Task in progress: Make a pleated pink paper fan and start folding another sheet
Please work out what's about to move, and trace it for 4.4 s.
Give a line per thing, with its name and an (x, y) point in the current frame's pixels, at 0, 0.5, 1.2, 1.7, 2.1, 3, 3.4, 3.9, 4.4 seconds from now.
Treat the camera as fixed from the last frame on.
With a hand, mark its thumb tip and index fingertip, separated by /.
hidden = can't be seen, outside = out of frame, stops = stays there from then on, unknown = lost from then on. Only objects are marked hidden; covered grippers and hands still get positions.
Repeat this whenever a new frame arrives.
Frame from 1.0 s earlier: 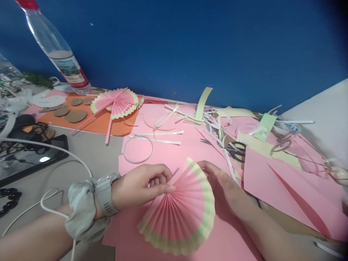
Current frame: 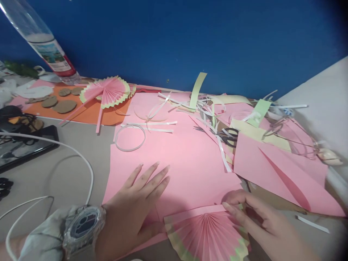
pleated pink paper fan with yellow-green edge, no handles: (208, 235) (208, 239) (209, 240) (208, 239) (218, 240) (212, 231) (213, 231) (208, 234) (207, 234)
left hand: (162, 219)/(171, 180) (156, 206)/(174, 176) (154, 205)/(174, 177) (155, 210)/(174, 177) (162, 209)/(174, 176) (174, 235)/(174, 175) (164, 247)/(173, 175) (163, 247)/(173, 175) (166, 232)/(174, 175)
right hand: (224, 203)/(226, 212) (222, 204)/(227, 214) (218, 199)/(223, 209) (218, 200)/(223, 208) (225, 201)/(234, 211) (218, 189)/(228, 201) (219, 190)/(229, 201) (216, 193)/(224, 202) (215, 194)/(222, 202)

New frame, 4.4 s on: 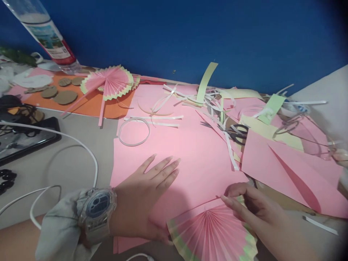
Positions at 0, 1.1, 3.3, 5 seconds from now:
pleated pink paper fan with yellow-green edge, no handles: (213, 232) (212, 232) (201, 233) (224, 180)
left hand: (171, 228)/(179, 172) (163, 218)/(180, 171) (171, 223)/(195, 217) (176, 233)/(190, 183)
right hand: (223, 193)/(229, 200) (225, 193)/(230, 200) (215, 242)/(196, 220) (250, 178)/(234, 157)

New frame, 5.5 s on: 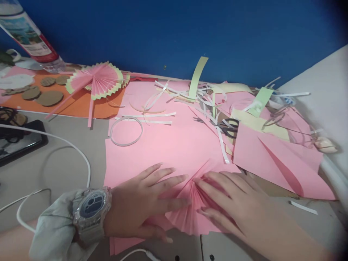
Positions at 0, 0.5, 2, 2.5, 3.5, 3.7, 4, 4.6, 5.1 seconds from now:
pleated pink paper fan with yellow-green edge, no handles: (191, 206) (198, 215) (191, 229) (188, 224) (177, 208) (174, 205) (172, 201) (169, 197) (169, 197)
large flat pink paper sheet: (172, 178) (172, 178) (172, 173) (170, 169) (167, 161) stops
left hand: (170, 242)/(190, 200) (172, 233)/(185, 193) (149, 218)/(159, 168) (152, 197)/(155, 157) (152, 186)/(152, 146) (149, 186)/(152, 146) (149, 193)/(152, 146) (145, 184)/(152, 146) (147, 184)/(152, 148)
right hand: (205, 202)/(198, 183) (196, 182)/(203, 185) (187, 196)/(177, 162) (184, 193)/(175, 158) (179, 183)/(170, 153) stops

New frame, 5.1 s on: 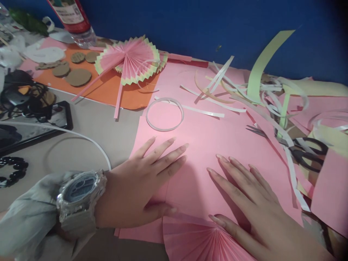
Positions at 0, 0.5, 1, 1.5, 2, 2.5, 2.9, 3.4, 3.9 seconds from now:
pleated pink paper fan with yellow-green edge, no handles: (211, 244) (210, 244) (211, 246) (211, 248) (213, 250) (214, 257) (217, 258) (215, 258) (214, 255)

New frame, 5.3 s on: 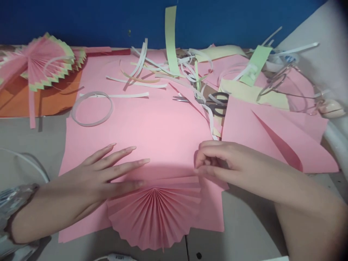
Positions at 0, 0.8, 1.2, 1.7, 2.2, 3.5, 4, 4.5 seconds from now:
left hand: (117, 187)/(147, 185) (117, 186)/(147, 184) (113, 180)/(150, 184) (123, 186)/(147, 184) (124, 182)/(148, 185) (161, 174)/(190, 177) (167, 174)/(191, 177) (169, 178)/(190, 175)
right hand: (199, 166)/(203, 174) (197, 171)/(202, 177) (195, 171)/(206, 178) (199, 170)/(205, 173) (200, 167)/(208, 171) (262, 113)/(261, 122) (236, 117)/(238, 127) (228, 103)/(223, 97)

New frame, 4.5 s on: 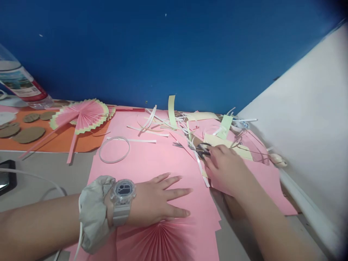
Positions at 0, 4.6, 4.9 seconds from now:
black-handled scissors: (199, 149) (197, 142) (197, 142)
black and clear pen: hidden (236, 197) (251, 215)
left hand: (172, 215)/(189, 213) (169, 222)/(190, 213) (170, 214)/(190, 213)
right hand: (212, 154)/(208, 148) (236, 184)/(206, 175) (219, 193)/(207, 200)

